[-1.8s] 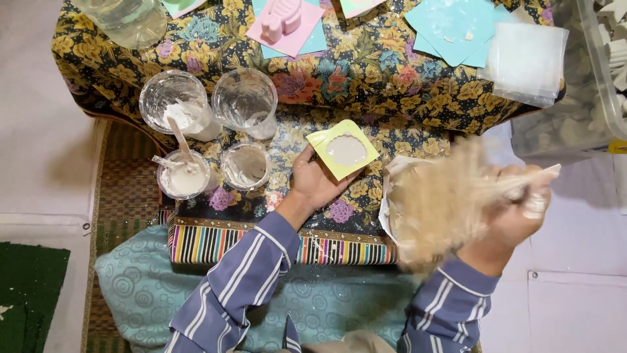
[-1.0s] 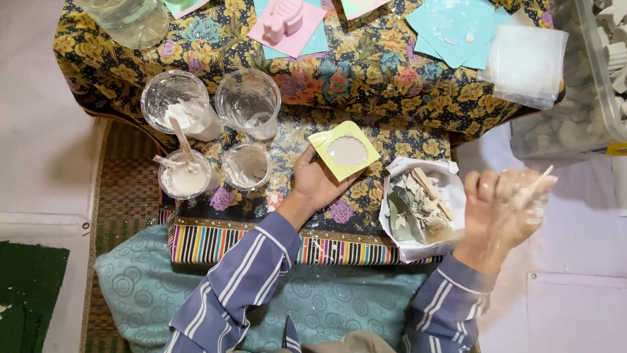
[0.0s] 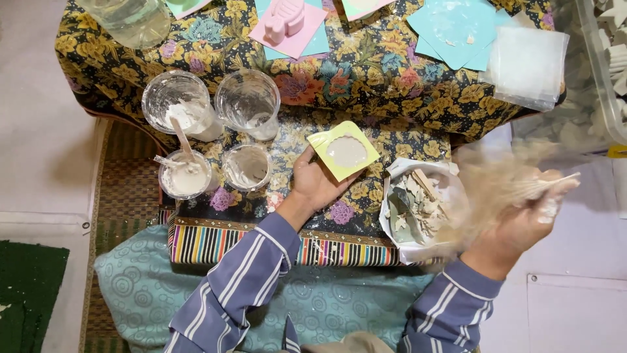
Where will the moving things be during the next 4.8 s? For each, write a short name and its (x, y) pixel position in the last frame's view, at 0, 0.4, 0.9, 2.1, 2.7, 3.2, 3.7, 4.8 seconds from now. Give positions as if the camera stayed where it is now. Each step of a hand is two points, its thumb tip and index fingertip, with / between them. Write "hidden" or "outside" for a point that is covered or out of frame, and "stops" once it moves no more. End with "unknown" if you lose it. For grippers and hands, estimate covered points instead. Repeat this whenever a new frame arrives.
popsicle-stick hand fan: (488, 199) (448, 159) (442, 174) (491, 220) (443, 164) (444, 164) (436, 178) (503, 218)
right hand: (576, 186)/(538, 199) (550, 172)/(526, 176) (553, 173)/(520, 179) (566, 178)/(525, 196) (549, 177)/(514, 183) (550, 173)/(523, 191) (548, 177)/(514, 188) (564, 185)/(536, 187)

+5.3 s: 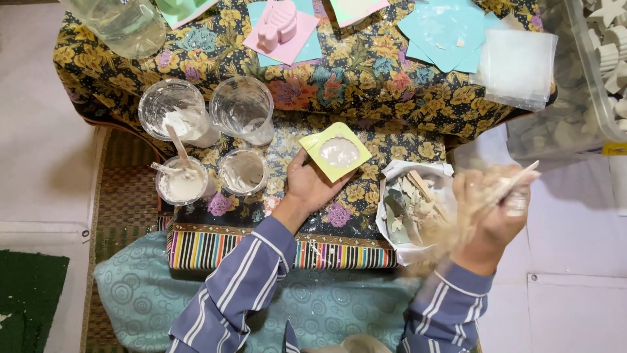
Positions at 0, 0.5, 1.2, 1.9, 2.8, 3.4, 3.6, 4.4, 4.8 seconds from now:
popsicle-stick hand fan: (465, 214) (443, 207) (426, 164) (514, 211) (423, 169) (524, 234) (429, 188) (502, 233) (429, 162)
right hand: (525, 176)/(496, 186) (537, 178)/(506, 187) (522, 169)/(496, 175) (554, 176)/(515, 201) (517, 171)/(492, 176) (578, 195)/(526, 201) (538, 176)/(508, 189) (554, 178)/(522, 191) (516, 173)/(495, 172)

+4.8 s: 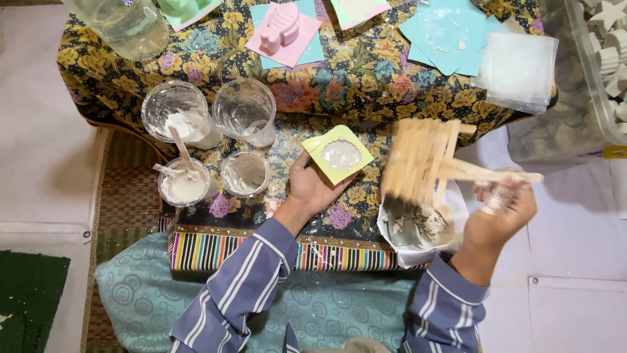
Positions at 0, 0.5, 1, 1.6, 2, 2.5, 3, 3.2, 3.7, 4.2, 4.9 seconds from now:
popsicle-stick hand fan: (429, 164) (430, 163) (419, 162) (434, 206) (410, 168) (418, 171) (422, 161) (433, 159) (425, 121) (406, 126) (414, 131)
left hand: (312, 146)/(341, 138) (318, 154)/(340, 142) (318, 155)/(340, 142) (318, 155)/(341, 143) (319, 154)/(341, 141) (318, 153)/(342, 141) (318, 155)/(341, 142) (318, 155)/(340, 144) (318, 157)/(340, 145) (309, 158)/(330, 146) (319, 147)/(349, 137)
right hand: (516, 175)/(495, 173) (524, 175)/(499, 174) (506, 173)/(483, 177) (521, 178)/(497, 183) (499, 172)/(477, 178) (521, 174)/(493, 181) (509, 175)/(487, 181) (517, 182)/(499, 185) (478, 91)/(463, 94) (420, 88)/(447, 54) (370, 154)/(364, 137)

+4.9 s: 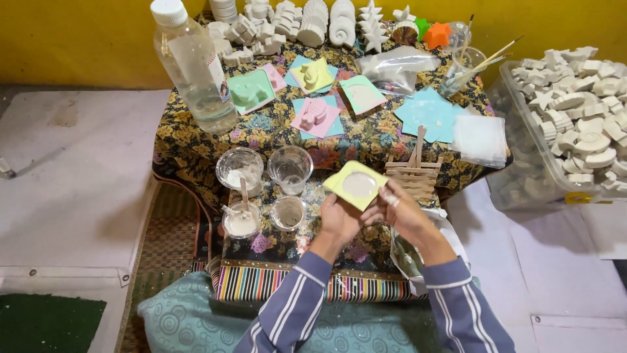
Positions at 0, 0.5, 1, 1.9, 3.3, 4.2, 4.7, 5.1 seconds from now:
yellow mold filled with plaster: (357, 184) (364, 134) (367, 125) stops
light blue square sheet: (429, 116) (429, 116) (429, 116) (434, 107) (366, 90) (358, 82) (348, 78) (349, 76)
left hand: (342, 185)/(364, 177) (347, 150)/(352, 139) (347, 147)/(343, 138) (370, 213)/(374, 210) (367, 215)/(371, 212) stops
right hand: (381, 187)/(375, 177) (386, 127)/(377, 124) (388, 115)/(386, 111) (440, 120)/(458, 112) (384, 77)/(390, 80) (349, 106)/(361, 78) (343, 96)/(356, 76) (347, 89)/(350, 69)

